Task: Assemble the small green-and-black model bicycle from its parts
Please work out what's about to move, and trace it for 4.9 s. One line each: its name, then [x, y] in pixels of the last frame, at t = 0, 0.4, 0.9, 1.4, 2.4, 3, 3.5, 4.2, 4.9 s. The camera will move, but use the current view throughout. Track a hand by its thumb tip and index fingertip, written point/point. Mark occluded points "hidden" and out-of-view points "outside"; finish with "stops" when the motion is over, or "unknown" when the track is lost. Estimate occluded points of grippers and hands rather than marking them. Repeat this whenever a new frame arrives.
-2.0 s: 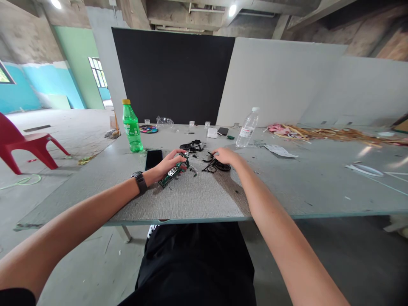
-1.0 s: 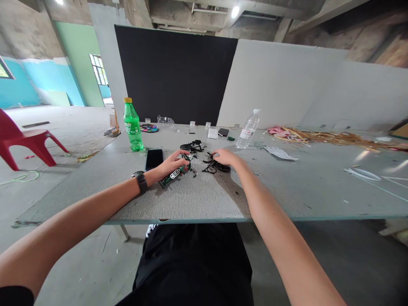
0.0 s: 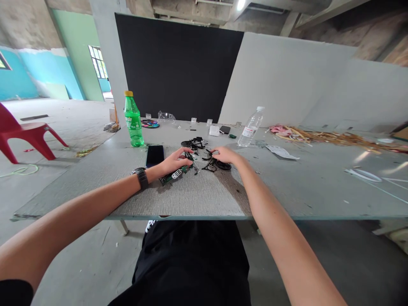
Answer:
left hand: [192, 162]/[194, 154] [193, 166]/[196, 156] [195, 170]/[199, 158] stops
right hand: [214, 156]/[209, 153] [212, 156]/[207, 153] [210, 156]/[205, 153] [209, 156]/[205, 153] [208, 157]/[204, 154] [209, 157]/[204, 154] [212, 148]/[208, 146] [207, 142]/[209, 146] [204, 143]/[208, 154]

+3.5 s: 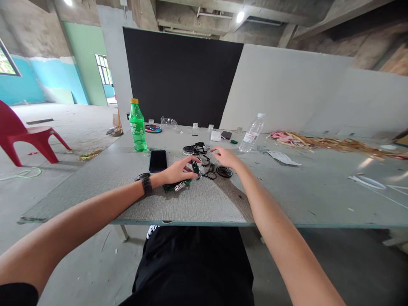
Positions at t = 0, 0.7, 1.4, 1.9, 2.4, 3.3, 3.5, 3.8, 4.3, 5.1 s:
small black screwdriver: hidden [217, 149] [213, 149] [209, 151] [203, 157] stops
right hand: [214, 153]/[210, 152] [209, 148]/[211, 152] [206, 149]/[210, 160] [198, 158]/[212, 156] [192, 165]/[205, 163] [192, 166]/[202, 167] [193, 166]/[201, 167] stops

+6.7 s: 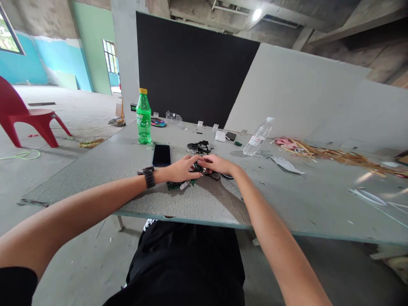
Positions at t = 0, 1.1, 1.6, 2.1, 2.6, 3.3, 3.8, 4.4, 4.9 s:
green-and-black model bicycle frame: [186, 183] [185, 182] [185, 183] [185, 183] [185, 182] [185, 182] [182, 175] [180, 171] [181, 170]
small black screwdriver: [207, 160] [209, 159] [213, 152] hidden hidden hidden hidden [212, 149] [206, 162]
left hand: [201, 175]/[205, 160] [202, 175]/[205, 160] [202, 176]/[206, 163] [202, 176]/[206, 163] [202, 175]/[206, 162] [202, 175]/[206, 162] [198, 168]/[203, 156] [197, 161]/[197, 153] [195, 159]/[195, 153]
right hand: [197, 163]/[197, 167] [199, 160]/[202, 164] [207, 152]/[206, 154] [218, 162]/[216, 157] [215, 161]/[212, 158] [217, 163]/[217, 161] [216, 153]/[214, 157] [204, 150]/[204, 152] [200, 171]/[199, 169]

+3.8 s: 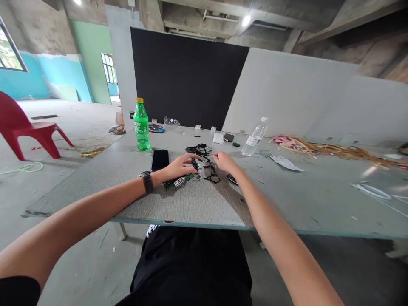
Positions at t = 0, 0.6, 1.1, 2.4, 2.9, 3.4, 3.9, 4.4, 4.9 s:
small black screwdriver: hidden [209, 152] [204, 165] [213, 150] [205, 156] [226, 170] [221, 173] [209, 155] [206, 155]
left hand: [196, 171]/[200, 159] [194, 164]/[194, 157] [193, 163]/[192, 156] [191, 169]/[194, 159] [197, 163]/[195, 155] [195, 161]/[192, 162] stops
right hand: [214, 155]/[213, 159] [201, 153]/[202, 155] [198, 174]/[198, 172] [203, 150]/[203, 151] [194, 156]/[193, 155] [227, 183]/[227, 179] [220, 181]/[224, 180] [198, 154]/[196, 155] [194, 158]/[195, 160]

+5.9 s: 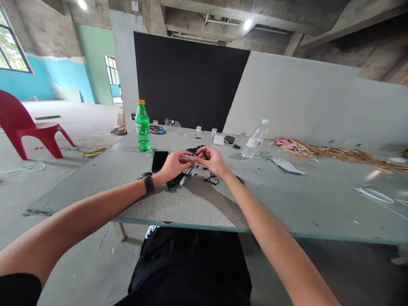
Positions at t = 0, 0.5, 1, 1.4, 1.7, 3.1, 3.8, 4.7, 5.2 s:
left hand: [195, 163]/[194, 156] [195, 160]/[196, 161] [193, 155]/[191, 158] [190, 152]/[188, 155] [190, 153]/[187, 155] [191, 153]/[190, 156] [192, 155]/[191, 158] [195, 159]/[192, 162] [198, 162]/[194, 165]
right hand: [193, 159]/[197, 154] [193, 161]/[196, 158] [196, 156]/[196, 158] [197, 155]/[198, 159] [197, 155]/[198, 159] [195, 158]/[196, 163] [195, 159]/[196, 164] stops

